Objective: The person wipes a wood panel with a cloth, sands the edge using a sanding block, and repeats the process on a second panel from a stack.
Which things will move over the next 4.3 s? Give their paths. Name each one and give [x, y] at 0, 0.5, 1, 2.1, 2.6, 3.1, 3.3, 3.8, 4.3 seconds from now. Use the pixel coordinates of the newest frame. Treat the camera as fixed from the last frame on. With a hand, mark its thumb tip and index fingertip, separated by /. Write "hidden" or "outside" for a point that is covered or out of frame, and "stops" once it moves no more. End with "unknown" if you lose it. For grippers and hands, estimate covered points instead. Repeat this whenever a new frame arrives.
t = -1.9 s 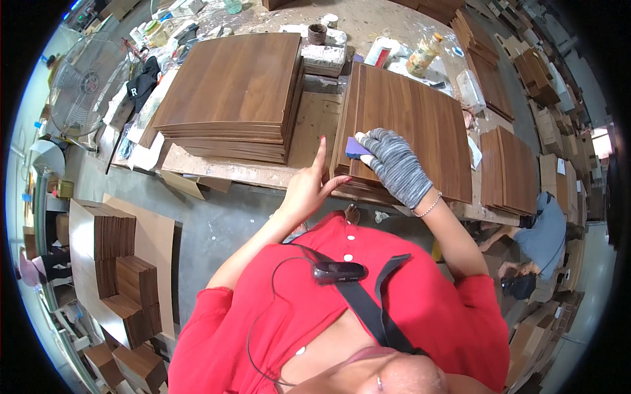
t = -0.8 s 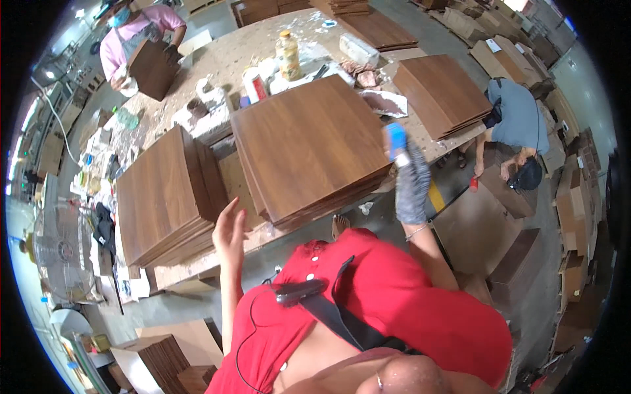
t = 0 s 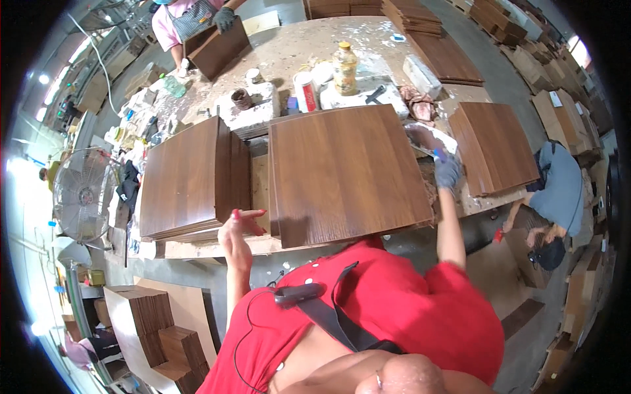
stained pinkish cloth: hidden hidden [451, 165] [382, 107] [341, 117] [290, 115] [277, 117] [291, 117] [290, 113]
left hand: [230, 213]/[259, 214] [260, 205]/[278, 207] [346, 215]/[338, 177] [350, 245]/[337, 188] [339, 246]/[341, 192] stops
right hand: [436, 156]/[445, 150] [420, 200]/[423, 197] [457, 180]/[456, 167] [373, 112]/[372, 106] [328, 130]/[327, 116] [288, 142]/[279, 123] [277, 139]/[269, 128] [287, 127]/[281, 122] [285, 127]/[283, 117]

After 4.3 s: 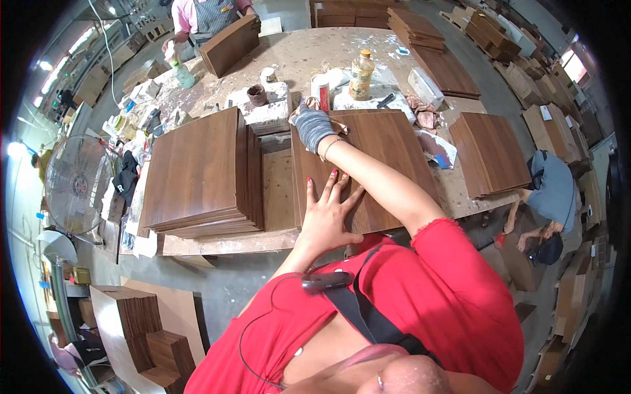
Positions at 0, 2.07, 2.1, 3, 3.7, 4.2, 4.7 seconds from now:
stained pinkish cloth: [308, 111] [350, 112] [346, 115] [302, 114] [306, 114] [305, 131] [315, 198]
left hand: [359, 239]/[362, 185] [356, 237]/[365, 189] [356, 237]/[365, 189] [356, 235]/[365, 189] [361, 236]/[366, 201] [337, 244]/[330, 202] [321, 242]/[279, 189]
right hand: [302, 124]/[300, 115] [342, 122]/[343, 120] [334, 124]/[336, 122] [301, 123]/[290, 115] [301, 122]/[296, 119] [308, 144]/[299, 137] [331, 220]/[317, 219]

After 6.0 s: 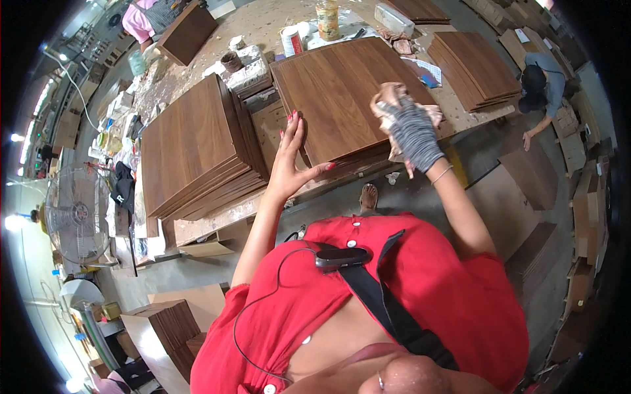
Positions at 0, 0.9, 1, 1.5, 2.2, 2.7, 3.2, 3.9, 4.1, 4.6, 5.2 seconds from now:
stained pinkish cloth: [394, 106] [355, 126] [358, 123] [348, 115] [339, 119] [338, 120] [337, 122] [337, 118] [337, 117] [337, 118] outside
left hand: [329, 167]/[303, 118] [333, 135]/[326, 119] [336, 134]/[328, 118] [340, 125]/[320, 104] [335, 240]/[337, 246] [370, 235]/[367, 238] [371, 246]/[368, 249] [382, 205]/[380, 203] [378, 205]/[378, 204] [367, 206]/[370, 207] [335, 200]/[346, 197]
right hand: [386, 127]/[381, 106] [370, 138]/[369, 122] [376, 131]/[378, 117] [363, 128]/[342, 98] [356, 126]/[332, 118] [352, 127]/[329, 118] [350, 127]/[327, 118] [353, 128]/[328, 118] [354, 126]/[330, 117] [352, 123]/[328, 114] outside

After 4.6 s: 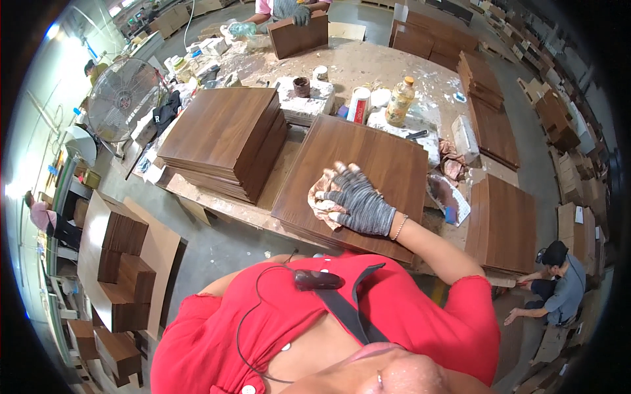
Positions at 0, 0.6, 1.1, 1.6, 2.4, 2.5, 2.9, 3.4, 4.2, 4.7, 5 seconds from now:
stained pinkish cloth: [325, 198] [415, 68] [409, 72] [406, 79] [463, 120] [457, 149] [504, 130] [447, 87] [341, 149] [326, 125] [323, 205]
yellow plastic bottle: [399, 102] [399, 102] [403, 99] [399, 104] [435, 94] [453, 107] [466, 119] [419, 100] [391, 109] stops
left hand: [315, 277]/[318, 280] [293, 254]/[303, 258] [274, 292]/[277, 285] [257, 246]/[260, 251] [317, 187]/[305, 163] [317, 186]/[302, 162] [318, 187]/[301, 165] [318, 188]/[301, 165] [299, 225]/[287, 184] [307, 229]/[288, 180] [306, 230]/[280, 178]
right hand: [334, 210]/[321, 190] [415, 68]/[417, 64] [406, 68]/[411, 61] [401, 81]/[408, 72] [473, 104]/[461, 102] [469, 128]/[462, 118] [508, 116]/[499, 113] [441, 80]/[440, 80] [347, 152]/[343, 137] [328, 129]/[334, 121] [333, 214]/[329, 203]

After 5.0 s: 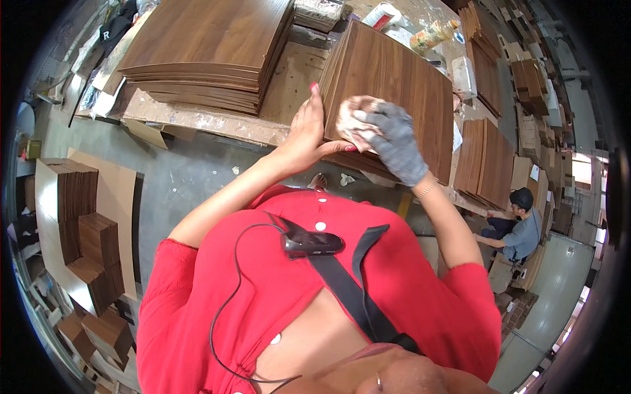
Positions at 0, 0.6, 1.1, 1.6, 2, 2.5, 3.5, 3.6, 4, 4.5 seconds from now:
stained pinkish cloth: [357, 120] [408, 147] [456, 189] [440, 146] [433, 81] [438, 76] [338, 74] [354, 106] [333, 113] [324, 133]
left hand: [347, 149]/[314, 84] [336, 152]/[349, 93] [334, 144]/[362, 108] [343, 149]/[378, 113] [336, 152]/[377, 115] [338, 154]/[375, 118] [343, 148]/[343, 85] [335, 144]/[314, 72] [328, 122]/[325, 63] [342, 122]/[356, 91]
right hand: [369, 131]/[365, 118] [403, 154]/[404, 142] [460, 192]/[469, 186] [433, 147]/[427, 143] [434, 84]/[434, 77] [436, 75]/[433, 72] [348, 84]/[342, 73] [366, 111]/[358, 99] [343, 122]/[335, 107] [326, 150]/[316, 137]

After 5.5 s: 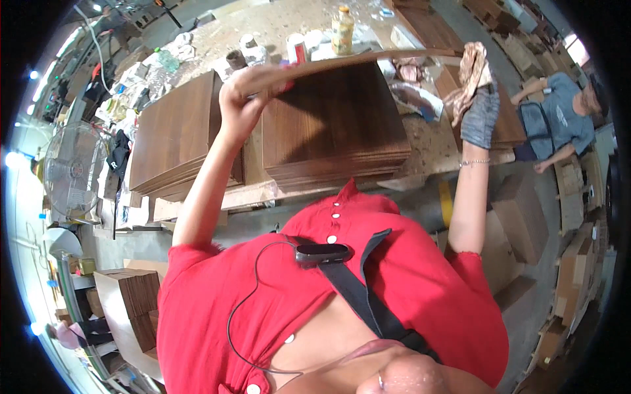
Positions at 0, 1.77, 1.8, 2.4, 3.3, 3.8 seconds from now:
stained pinkish cloth: [470, 79] [295, 112] [302, 102] [319, 67] outside [288, 28]
brown wood panel: [350, 62] [283, 38] [278, 42] [266, 45] [310, 46] [317, 61]
left hand: [279, 87]/[280, 69] [206, 81]/[222, 71] [202, 88]/[219, 77] [197, 104]/[215, 90] [235, 58]/[243, 53] [223, 66]/[248, 66]
right hand: [477, 79]/[477, 67] [305, 119]/[291, 103] [313, 120]/[299, 105] [324, 80]/[324, 56] outside [298, 46]/[285, 24]

